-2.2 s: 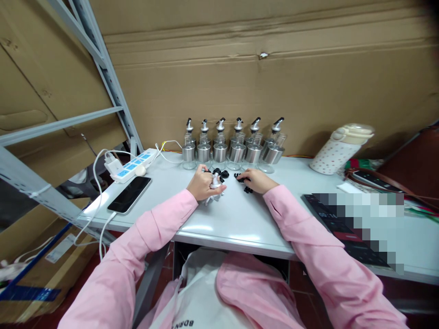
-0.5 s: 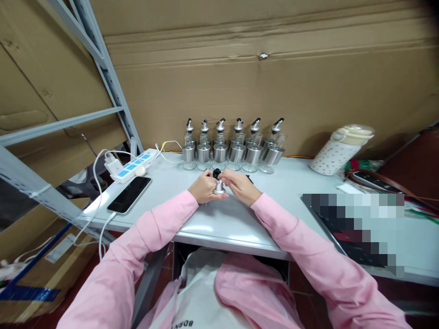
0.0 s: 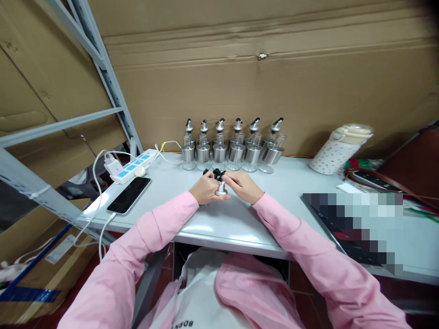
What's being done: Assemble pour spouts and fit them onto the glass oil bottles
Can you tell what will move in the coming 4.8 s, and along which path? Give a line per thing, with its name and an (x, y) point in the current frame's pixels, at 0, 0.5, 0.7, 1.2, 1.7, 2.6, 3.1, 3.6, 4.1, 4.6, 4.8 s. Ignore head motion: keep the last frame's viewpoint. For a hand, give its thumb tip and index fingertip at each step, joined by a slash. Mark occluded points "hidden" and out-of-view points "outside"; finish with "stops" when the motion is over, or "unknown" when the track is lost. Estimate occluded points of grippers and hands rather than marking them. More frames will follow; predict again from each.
silver pour spout: (221, 188) (218, 184) (218, 184) (218, 185) (218, 184) (218, 184) (217, 184) (217, 184) (217, 183) (219, 181) (225, 180)
small black spout cap: (222, 178) (242, 165) (249, 173) (250, 187) (244, 188) (244, 191) (247, 190) (247, 192) hidden hidden hidden
left hand: (231, 196)/(217, 195) (227, 191)/(215, 191) (227, 191)/(216, 192) (227, 190)/(215, 192) (227, 191)/(215, 192) (228, 191)/(215, 192) (228, 191)/(214, 192) (228, 192)/(215, 192) (221, 188)/(217, 191) (229, 189)/(226, 176) (226, 185)/(224, 175)
right hand: (221, 176)/(233, 186) (242, 168)/(243, 167) (248, 178)/(249, 177) (255, 192)/(250, 190) (251, 196)/(243, 189) (245, 196)/(244, 193) (245, 190)/(245, 190) (244, 193)/(246, 193) (224, 187)/(227, 190) (224, 185)/(224, 187) (228, 179)/(229, 183)

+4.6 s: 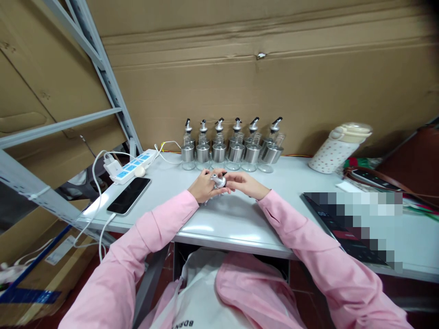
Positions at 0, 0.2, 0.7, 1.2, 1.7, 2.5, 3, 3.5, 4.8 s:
silver pour spout: (219, 181) (225, 180) (226, 178) (226, 177) (222, 178) (215, 173) (216, 174) (214, 174) (204, 167)
black rubber stopper: hidden (229, 178) (230, 177) (229, 176) (227, 176) (221, 174) (222, 175) (220, 175) (237, 157)
left hand: (229, 189)/(226, 176) (226, 184)/(224, 174) (227, 184)/(220, 180) (227, 187)/(219, 183) (224, 184)/(215, 185) (214, 167)/(204, 181) (214, 164)/(205, 184) (214, 163)/(203, 183) (204, 163)/(201, 172)
right hand: (224, 185)/(224, 187) (228, 179)/(229, 183) (227, 168)/(237, 183) (226, 168)/(235, 185) (225, 169)/(232, 185) (220, 173)/(224, 181) (221, 178)/(220, 176) (221, 179)/(220, 174) (240, 163)/(237, 155)

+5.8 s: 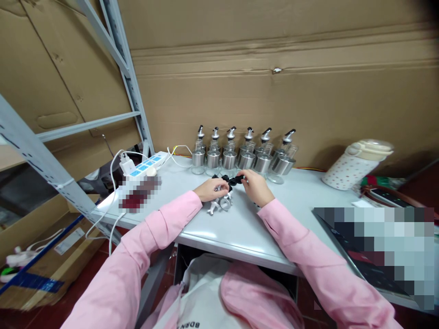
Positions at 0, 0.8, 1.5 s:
left hand: (227, 192)/(228, 193) (233, 210)/(234, 197) (234, 208)/(229, 199)
right hand: (243, 181)/(236, 178) (241, 191)/(236, 190) (231, 210)/(233, 199)

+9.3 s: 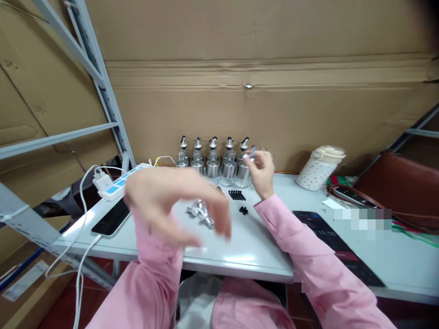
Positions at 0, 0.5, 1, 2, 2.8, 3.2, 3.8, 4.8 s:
silver pour spout: (251, 155) (235, 174) (238, 182) (231, 173) (209, 161) (209, 160) (209, 160) (220, 173)
black spout flip lever: hidden hidden (241, 174) (255, 168) (247, 194) stops
left hand: (215, 213)/(223, 199) (235, 192)/(227, 186) (232, 192)/(227, 192) (229, 185)/(225, 183) (214, 174)/(209, 172) (215, 174)/(209, 172) (216, 174)/(209, 173) (219, 186)/(216, 183)
right hand: (246, 157)/(247, 154) (231, 177)/(235, 180) (238, 175)/(238, 172) (258, 164)/(253, 178) (251, 195)/(247, 194) (248, 195)/(244, 196) (249, 195)/(245, 197) (234, 180)/(231, 172)

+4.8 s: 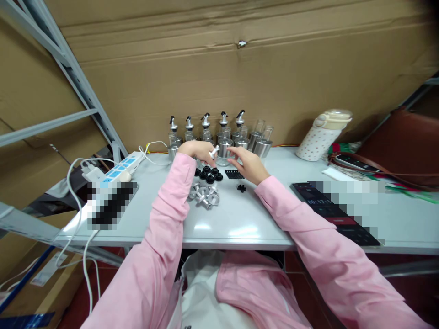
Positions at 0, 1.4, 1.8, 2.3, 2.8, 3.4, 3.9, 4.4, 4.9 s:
silver pour spout: (213, 154) (225, 158) (230, 160) (233, 157) (227, 162) (223, 160) (212, 154) stops
small black spout cap: hidden hidden hidden hidden hidden (230, 155) (231, 154) (239, 172) (240, 182)
left hand: (213, 167)/(210, 165) (222, 169)/(223, 167) (231, 175)/(228, 167) (239, 169)/(228, 168) (232, 166)/(227, 169) (228, 165)/(224, 168) (215, 159)/(211, 160) stops
right hand: (229, 160)/(226, 151) (236, 153)/(238, 166) (238, 151)/(239, 167) (240, 150)/(240, 166) (233, 152)/(238, 170) (228, 152)/(237, 170) (232, 154)/(232, 157) (238, 173)/(242, 171) (241, 182)/(241, 182)

